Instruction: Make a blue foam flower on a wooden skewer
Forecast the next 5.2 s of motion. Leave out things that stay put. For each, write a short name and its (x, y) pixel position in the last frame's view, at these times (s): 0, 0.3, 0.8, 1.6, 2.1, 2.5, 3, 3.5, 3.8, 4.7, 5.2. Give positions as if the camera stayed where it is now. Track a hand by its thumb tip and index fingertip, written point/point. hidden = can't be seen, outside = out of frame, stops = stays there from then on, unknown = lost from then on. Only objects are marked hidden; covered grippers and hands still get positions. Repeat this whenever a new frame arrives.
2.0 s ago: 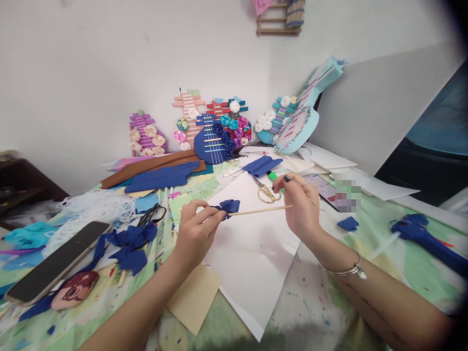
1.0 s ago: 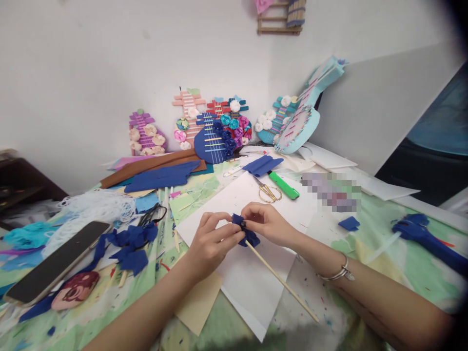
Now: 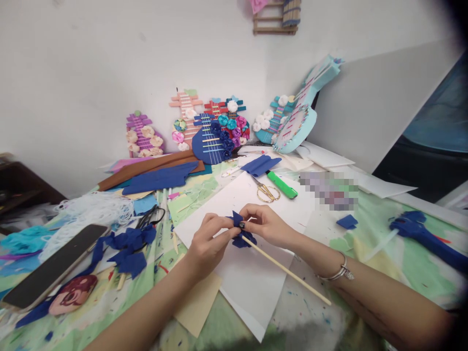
blue foam flower: (241, 231) (242, 232) (244, 230) (240, 240) (242, 241) (237, 232) (236, 231) (236, 230) (237, 230) (239, 233) (241, 234)
wooden skewer: (283, 268) (283, 257) (273, 238) (260, 198) (267, 207) (251, 209) (247, 189) (244, 191) (241, 192) (250, 193) (253, 191)
left hand: (234, 232)/(244, 232) (235, 232)/(243, 232) (236, 230)/(242, 230) (236, 231)/(237, 231) (236, 233)/(239, 231) (234, 228)/(237, 227) (236, 224)/(236, 223) (232, 221)/(236, 222) (232, 222)/(236, 222) (237, 227)/(240, 224) (237, 226)/(241, 224)
right hand: (238, 225)/(241, 225) (240, 224)/(242, 227) (240, 218)/(244, 222) (240, 234)/(237, 229) (239, 238)/(236, 227) (239, 234)/(235, 224) (239, 232)/(236, 227) (240, 232)/(237, 229) (240, 232)/(238, 230) (237, 235)/(236, 227) (238, 237)/(239, 228)

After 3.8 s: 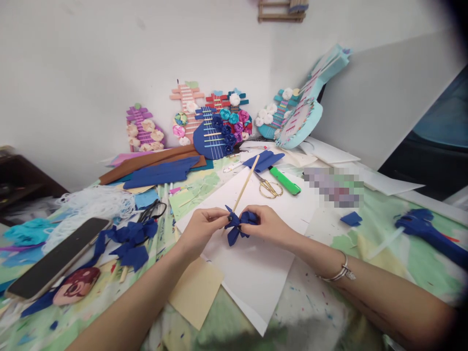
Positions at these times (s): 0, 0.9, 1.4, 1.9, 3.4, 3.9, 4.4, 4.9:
wooden skewer: (244, 187) (254, 188) (256, 187) (260, 194) (259, 206) (260, 205) (270, 204) (275, 207)
left hand: (235, 217)/(239, 217) (239, 222)/(243, 219) (240, 222)/(243, 219) (239, 223)/(240, 221) (235, 216)/(233, 211) (234, 215)/(230, 210) stops
right hand: (242, 228)/(240, 225) (239, 230)/(239, 222) (241, 232)/(242, 224) (242, 233)/(238, 223) (245, 212)/(247, 218) (245, 208)/(247, 215) (245, 210)/(244, 215) (245, 215)/(244, 218)

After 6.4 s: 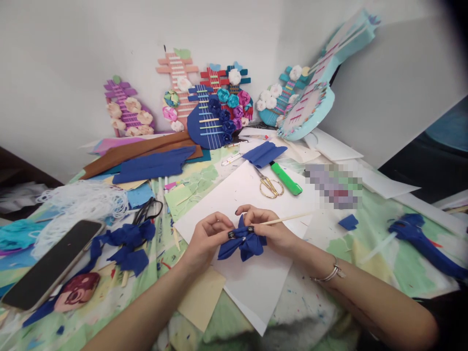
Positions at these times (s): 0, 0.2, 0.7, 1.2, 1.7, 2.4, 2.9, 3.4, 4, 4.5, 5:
blue foam flower: (243, 240) (243, 237) (243, 234) (239, 229) (234, 220) (232, 222) (248, 247) (247, 248) (247, 246) (253, 246) (251, 247)
wooden skewer: (281, 220) (281, 217) (279, 218) (274, 214) (263, 207) (268, 199) (248, 199) (249, 201) (250, 200) (245, 205) (244, 204)
left hand: (235, 231)/(230, 228) (234, 229)/(229, 226) (235, 228)/(229, 227) (230, 226)/(227, 225) (223, 220)/(223, 212) (222, 221)/(225, 216) (238, 236)/(238, 234) (239, 236)/(239, 233) (240, 235)/(239, 232) (243, 243)/(242, 232) (238, 239)/(241, 232)
right hand: (250, 230)/(249, 230) (249, 228)/(249, 228) (248, 229)/(250, 226) (247, 221)/(246, 219) (260, 213)/(259, 213) (282, 198)/(277, 202) (254, 228)/(248, 222) (252, 230)/(255, 229) (250, 232)/(251, 226) (244, 232)/(253, 232) (244, 233)/(253, 231)

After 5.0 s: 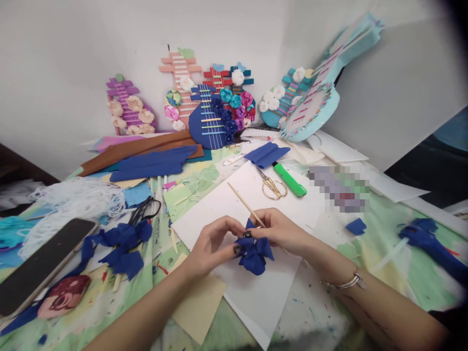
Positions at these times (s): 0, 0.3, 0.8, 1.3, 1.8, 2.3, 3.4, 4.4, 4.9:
blue foam flower: (254, 251) (249, 251) (247, 250) (246, 245) (243, 247) (239, 244) (240, 244) (244, 247) (244, 245)
wooden skewer: (246, 205) (246, 207) (243, 215) (244, 210) (241, 215) (243, 222) (245, 222) (256, 223) (257, 222)
left hand: (240, 242)/(244, 234) (243, 234)/(239, 226) (248, 247)/(239, 235) (243, 236)/(238, 226) (243, 235)/(241, 226) (240, 234)/(239, 222) (234, 227)/(238, 222) (238, 235)/(239, 228) (240, 234)/(239, 228)
right hand: (246, 235)/(256, 233) (246, 239)/(249, 236) (248, 248)/(247, 240) (249, 239)/(248, 235) (244, 233)/(247, 237) (257, 219)/(251, 224) (254, 219)/(253, 222) (245, 227)/(256, 229) (245, 227)/(256, 225)

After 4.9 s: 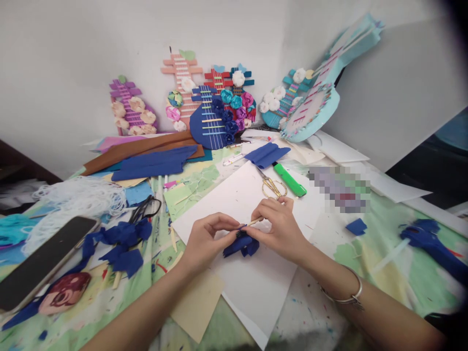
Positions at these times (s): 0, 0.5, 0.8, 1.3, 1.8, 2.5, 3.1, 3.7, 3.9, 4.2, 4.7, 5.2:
blue foam flower: (242, 244) (242, 241) (239, 235) (239, 227) (236, 227) (238, 225) (239, 231) stops
wooden skewer: (256, 221) (254, 222) (254, 223) (253, 224) (251, 219) (243, 192) (241, 195) (238, 202) (239, 205) stops
left hand: (239, 232)/(238, 227) (239, 232)/(236, 225) (240, 231)/(236, 225) (236, 232)/(240, 225) (232, 229)/(236, 224) (237, 225)/(226, 218) (238, 226)/(224, 218) (239, 232)/(225, 219) stops
right hand: (244, 225)/(255, 224) (246, 224)/(252, 225) (246, 225)/(252, 225) (248, 224)/(253, 226) (254, 225)/(249, 229) (239, 233)/(241, 230) (245, 232)/(247, 233) (248, 235)/(248, 235) (247, 236)/(248, 236) (246, 236)/(247, 235) (246, 235)/(248, 233) (252, 219)/(254, 220)

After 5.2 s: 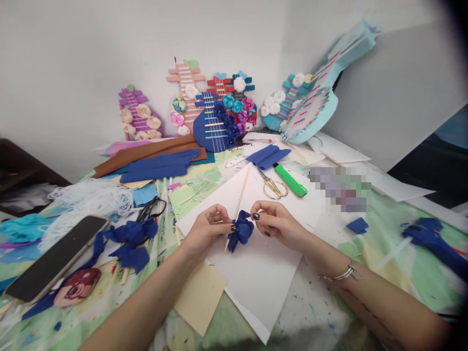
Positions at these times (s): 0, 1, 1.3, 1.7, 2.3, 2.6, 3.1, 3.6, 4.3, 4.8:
blue foam flower: (241, 230) (246, 238) (246, 240) (247, 235) (233, 215) (234, 215) (235, 215) (238, 218) (238, 218) (243, 225)
wooden skewer: (238, 205) (248, 208) (251, 210) (245, 207) (215, 195) (218, 196) (223, 199) (226, 202) (220, 189) (236, 206)
left hand: (238, 227)/(226, 219) (244, 240)/(232, 226) (246, 243)/(233, 228) (243, 238)/(231, 225) (231, 224)/(228, 205) (231, 220)/(226, 210) (232, 222)/(230, 209) (234, 225)/(232, 209) (233, 223)/(224, 215) (240, 229)/(226, 219)
right hand: (253, 216)/(255, 218) (251, 215)/(246, 209) (250, 217)/(246, 217) (256, 206)/(251, 210) (248, 233)/(239, 220) (243, 231)/(238, 223) (252, 215)/(244, 216) (253, 215)/(246, 214) (256, 217)/(248, 219) (269, 211)/(253, 195)

